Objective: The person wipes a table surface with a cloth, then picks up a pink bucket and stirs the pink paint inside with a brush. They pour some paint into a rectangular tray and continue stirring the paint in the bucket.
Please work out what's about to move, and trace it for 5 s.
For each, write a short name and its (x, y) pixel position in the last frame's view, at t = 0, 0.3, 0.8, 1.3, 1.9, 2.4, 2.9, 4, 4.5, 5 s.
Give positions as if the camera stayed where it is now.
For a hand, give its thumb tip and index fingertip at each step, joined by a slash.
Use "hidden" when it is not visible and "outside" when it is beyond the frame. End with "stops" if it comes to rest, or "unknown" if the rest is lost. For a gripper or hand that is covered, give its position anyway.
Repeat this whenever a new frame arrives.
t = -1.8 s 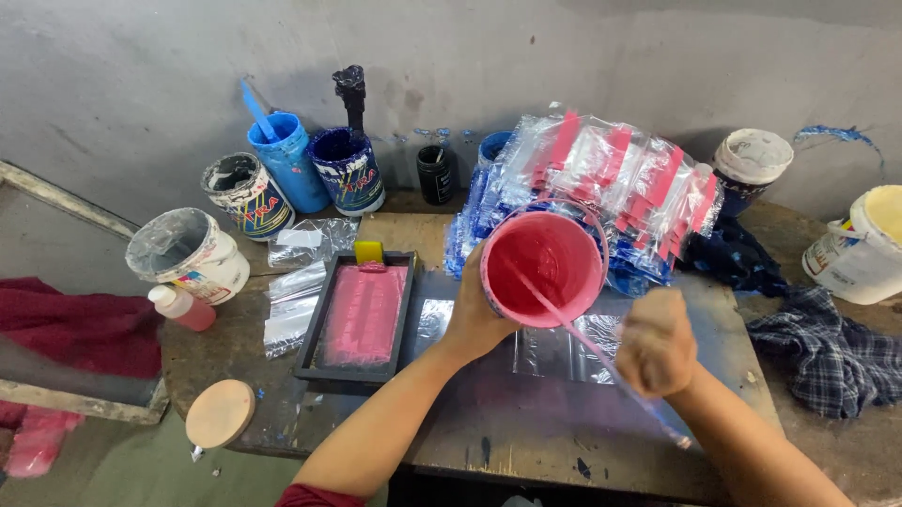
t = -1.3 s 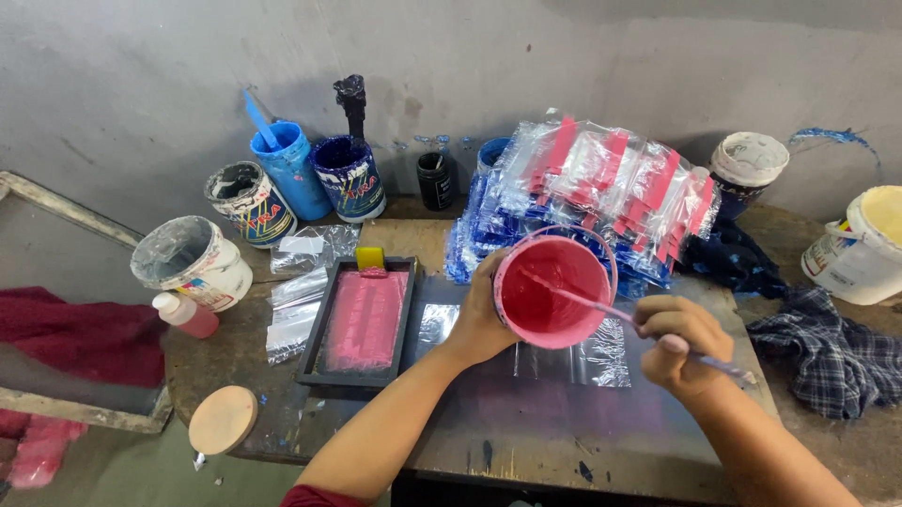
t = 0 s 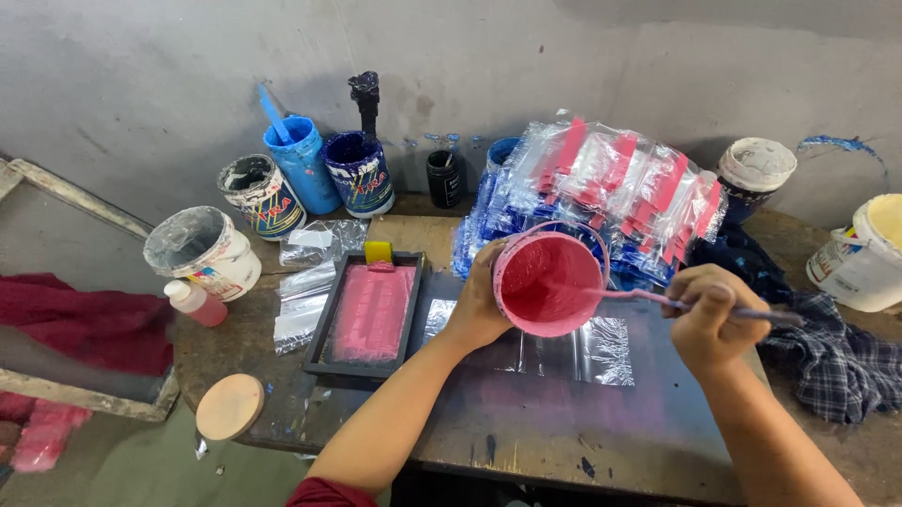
long paint-stained stirring stick: (665, 300) (629, 307) (648, 320) (598, 322) (611, 311) (624, 290) (645, 302) (637, 299) (634, 297) (657, 300)
left hand: (552, 323)/(515, 243) (552, 318)/(514, 242) (553, 318)/(511, 240) (549, 308)/(519, 234) (550, 307)/(512, 234) (552, 299)/(516, 234) (552, 295)/(520, 234) (553, 306)/(521, 233) stops
right hand: (721, 287)/(682, 310) (658, 310)/(630, 316) (674, 326)/(656, 329) (591, 335)/(595, 334) (608, 313)/(607, 327) (637, 275)/(621, 297) (657, 289)/(641, 310) (648, 289)/(630, 305) (643, 293)/(626, 306) (678, 295)/(649, 306)

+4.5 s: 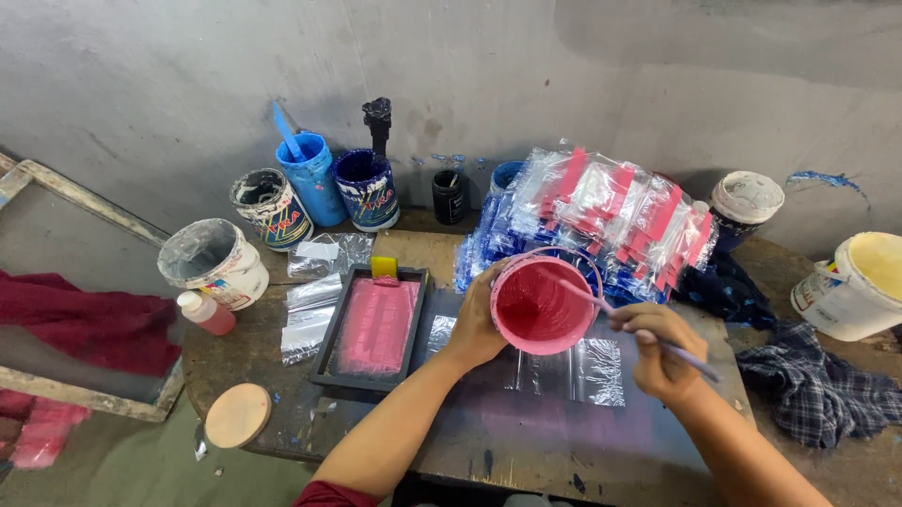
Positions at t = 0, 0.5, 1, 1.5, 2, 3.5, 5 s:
long paint-stained stirring stick: (629, 323) (651, 326) (608, 356) (598, 365) (584, 365) (606, 355) (593, 366)
right hand: (638, 325)/(621, 334) (669, 330)/(642, 337) (624, 378)/(605, 368) (613, 383)/(595, 385) (596, 390)/(577, 381) (602, 364)/(602, 361) (588, 385)/(591, 381)

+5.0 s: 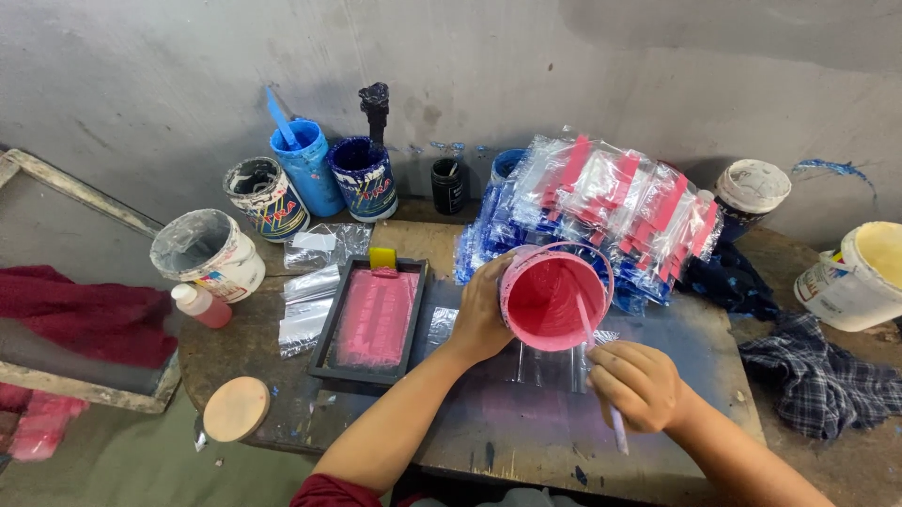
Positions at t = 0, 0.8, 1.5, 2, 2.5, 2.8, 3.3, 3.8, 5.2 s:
long paint-stained stirring stick: (598, 361) (618, 359) (593, 346) (609, 335) (621, 313) (639, 287) (629, 309) (636, 271) (636, 293)
right hand: (592, 379)/(595, 375) (623, 368)/(618, 366) (593, 363)/(589, 357) (618, 343)/(607, 344) (626, 318)/(614, 323) (670, 278)/(653, 282) (650, 304)/(635, 310) (618, 378)/(632, 380) (600, 348)/(587, 336)

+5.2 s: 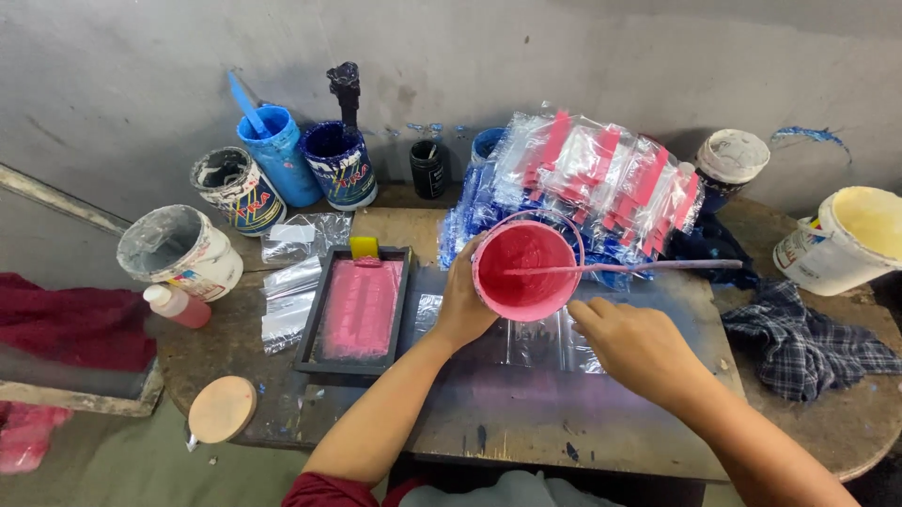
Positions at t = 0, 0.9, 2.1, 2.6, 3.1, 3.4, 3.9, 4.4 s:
long paint-stained stirring stick: (620, 268) (614, 285) (603, 326) (609, 319) (604, 330) (609, 341) (604, 340) (588, 333)
right hand: (587, 324)/(574, 313) (611, 286)/(603, 288) (621, 334)/(611, 339) (625, 330)/(614, 335) (614, 345)/(604, 341) (621, 348)/(612, 358) (611, 353)/(604, 351) (602, 340)/(586, 343)

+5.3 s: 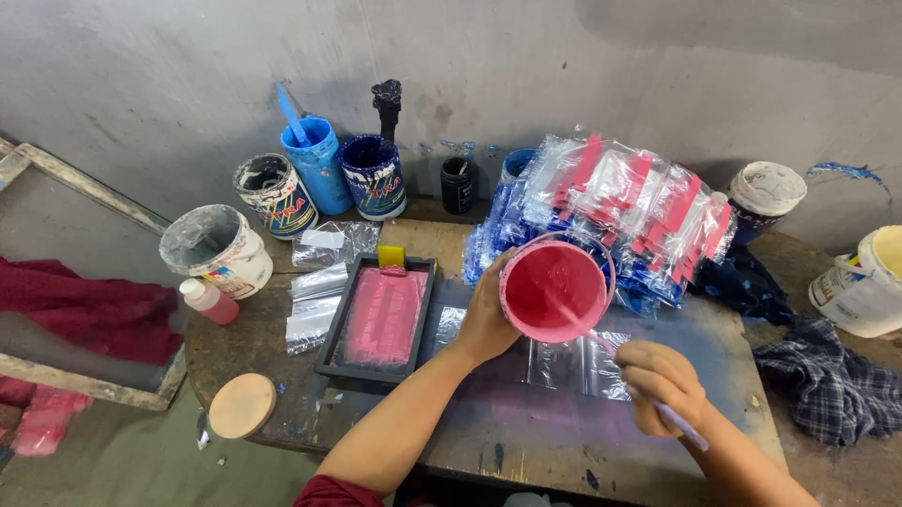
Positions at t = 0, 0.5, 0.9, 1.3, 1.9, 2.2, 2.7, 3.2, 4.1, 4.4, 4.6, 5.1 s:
pink paint bucket: (552, 290) (553, 290) (553, 289) (554, 286) (550, 288) (550, 289) (547, 290) (552, 291) (505, 241) (450, 200) (437, 200) (434, 207)
long paint-stained stirring stick: (623, 368) (609, 319) (633, 257) (654, 257) (638, 275) (657, 279) (666, 287) (650, 312) (588, 208) (522, 163) (496, 149) (489, 156)
left hand: (554, 317)/(529, 250) (554, 316)/(526, 254) (563, 314)/(532, 250) (557, 316)/(533, 247) (557, 319)/(532, 249) (556, 319)/(529, 251) (556, 320)/(529, 250) (554, 324)/(527, 253) (506, 304)/(468, 217) (451, 256)/(412, 184) (440, 245)/(394, 183) (435, 248)/(389, 195)
right hand: (638, 378)/(624, 381) (616, 327)/(602, 332) (640, 249)/(623, 261) (671, 251)/(651, 254) (657, 277)/(635, 287) (669, 281)/(654, 293) (680, 294)/(661, 299) (663, 326)/(633, 327) (563, 217)/(566, 180) (488, 186)/(507, 154) (466, 180)/(494, 152) (464, 186)/(489, 161)

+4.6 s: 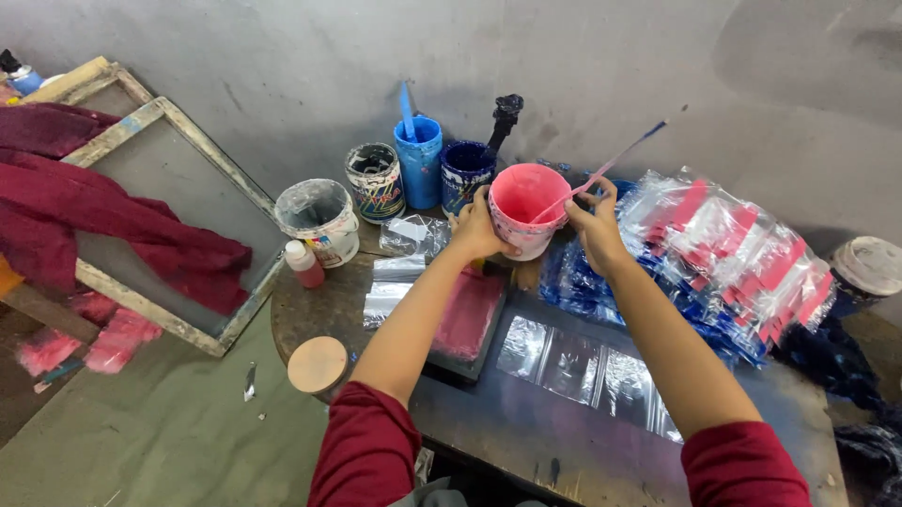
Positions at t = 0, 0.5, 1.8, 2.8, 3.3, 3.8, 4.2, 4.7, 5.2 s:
black tray-like printing screen with pink paint and yellow squeegee: (459, 317) (459, 317) (465, 313) (686, 422) (707, 420) (692, 411) (694, 415) (700, 417) (698, 423)
left hand: (520, 254)/(486, 188) (514, 256)/(478, 198) (421, 289)/(425, 282) (610, 415)/(622, 378) (634, 419)/(645, 376) (613, 400)/(632, 370) (614, 402)/(631, 375) (596, 395)/(636, 376) (595, 394)/(634, 379)
right hand: (563, 198)/(593, 176) (557, 203)/(584, 184) (524, 313)/(533, 290) (738, 453)/(763, 424) (760, 455)/(791, 430) (740, 456)/(757, 412) (743, 455)/(772, 426) (755, 456)/(781, 425) (756, 460)/(775, 427)

